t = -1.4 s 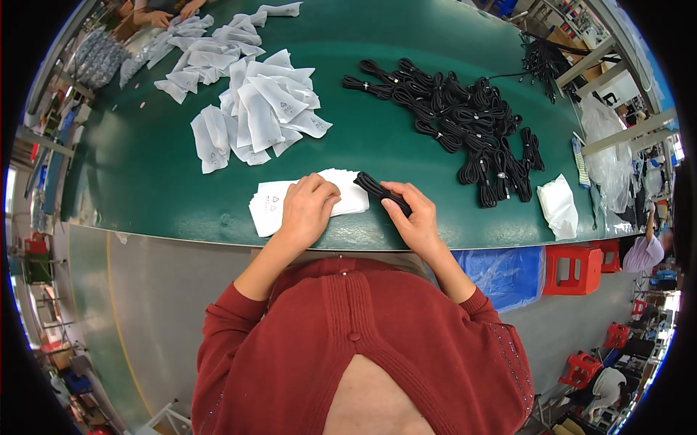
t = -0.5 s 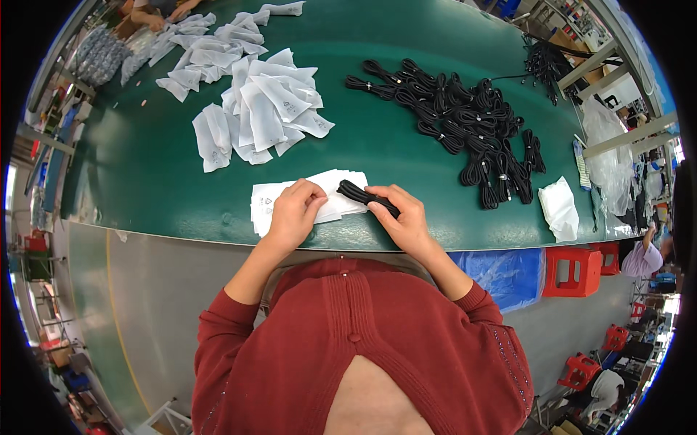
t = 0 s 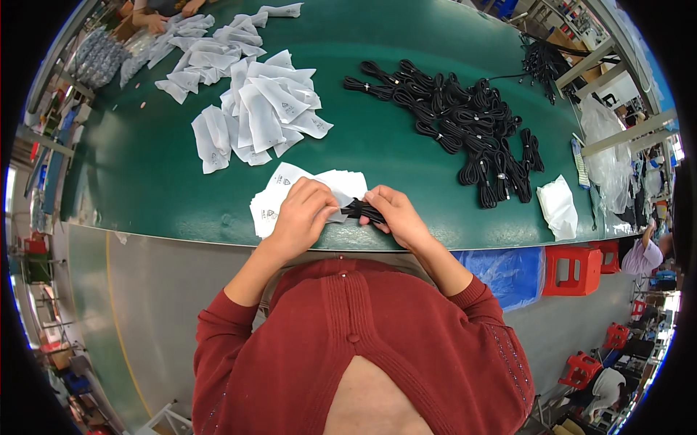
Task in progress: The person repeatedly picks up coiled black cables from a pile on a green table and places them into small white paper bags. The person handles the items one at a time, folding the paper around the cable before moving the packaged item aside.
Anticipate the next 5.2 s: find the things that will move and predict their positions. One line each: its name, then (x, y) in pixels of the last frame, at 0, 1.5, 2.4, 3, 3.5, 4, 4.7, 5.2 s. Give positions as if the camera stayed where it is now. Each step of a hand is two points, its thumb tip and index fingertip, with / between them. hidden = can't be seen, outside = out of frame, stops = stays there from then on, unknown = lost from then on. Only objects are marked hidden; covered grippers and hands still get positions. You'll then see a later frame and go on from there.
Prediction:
small white paper bag: (304, 189) (293, 100) (237, 85) stops
coiled black cable: (368, 87) (375, 102) (360, 97) (363, 160) (347, 171) (361, 185) (365, 218) (355, 193)
small white paper bag: hidden (296, 205) (296, 205) (296, 205) (296, 205) (294, 205) (297, 204) (312, 213)
left hand: (331, 208)/(330, 206) (275, 79)/(288, 79) (227, 70)/(210, 61) (307, 219)/(317, 168) (316, 225)/(323, 178) (335, 202)/(331, 196) (333, 209)/(332, 205) (319, 187)/(315, 183)
right hand: (365, 200)/(360, 203) (374, 118)/(383, 106) (347, 114)/(353, 99) (366, 172)/(365, 147) (354, 180)/(349, 155) (366, 197)/(364, 174) (364, 218)/(358, 207) (339, 204)/(349, 181)

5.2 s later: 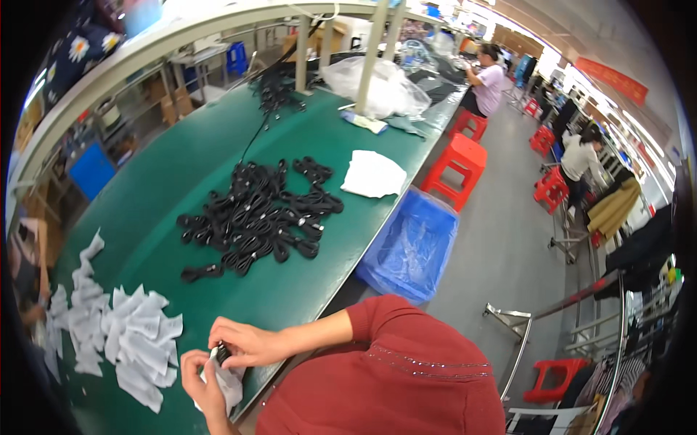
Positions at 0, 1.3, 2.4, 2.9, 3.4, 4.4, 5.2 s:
small white paper bag: (223, 384) hidden (147, 347) stops
coiled black cable: (203, 272) (226, 321) (241, 334) (244, 332) (246, 322) (253, 345) hidden
small white paper bag: hidden (220, 379) (217, 384) (215, 387) (213, 387) (209, 376) (155, 342)
left hand: (211, 364)/(207, 364) (246, 368)/(235, 361) (230, 363)/(227, 365) (234, 365)/(228, 363) (232, 365)/(228, 363) (231, 365)/(228, 365) (128, 337)/(134, 326)
right hand: (226, 366)/(215, 348) (236, 322)/(223, 310) (249, 337)/(232, 325) (251, 336)/(241, 325) (248, 327)/(242, 312) (252, 342)/(249, 334) (262, 258)/(254, 244)

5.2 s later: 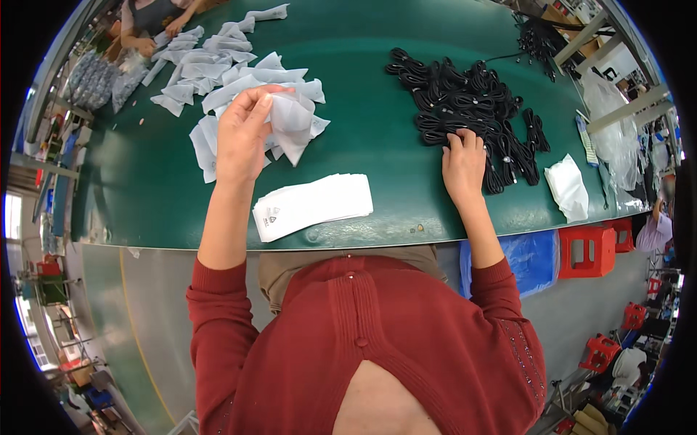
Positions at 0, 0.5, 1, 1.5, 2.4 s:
small white paper bag: (290, 122) (257, 127) stops
coiled black cable: (446, 139) (426, 162) (401, 164) (359, 208) (332, 166)
small white paper bag: (303, 207) (303, 207) (298, 209) (295, 205) (317, 173)
left hand: (261, 95)/(277, 91) (318, 185)/(316, 179) (328, 202)/(324, 200) (326, 202)/(325, 200) (313, 161)/(313, 164)
right hand: (445, 149)/(451, 132) (429, 159)/(431, 153) (410, 173)/(411, 164) (374, 207)/(369, 202) (363, 179)/(357, 161)

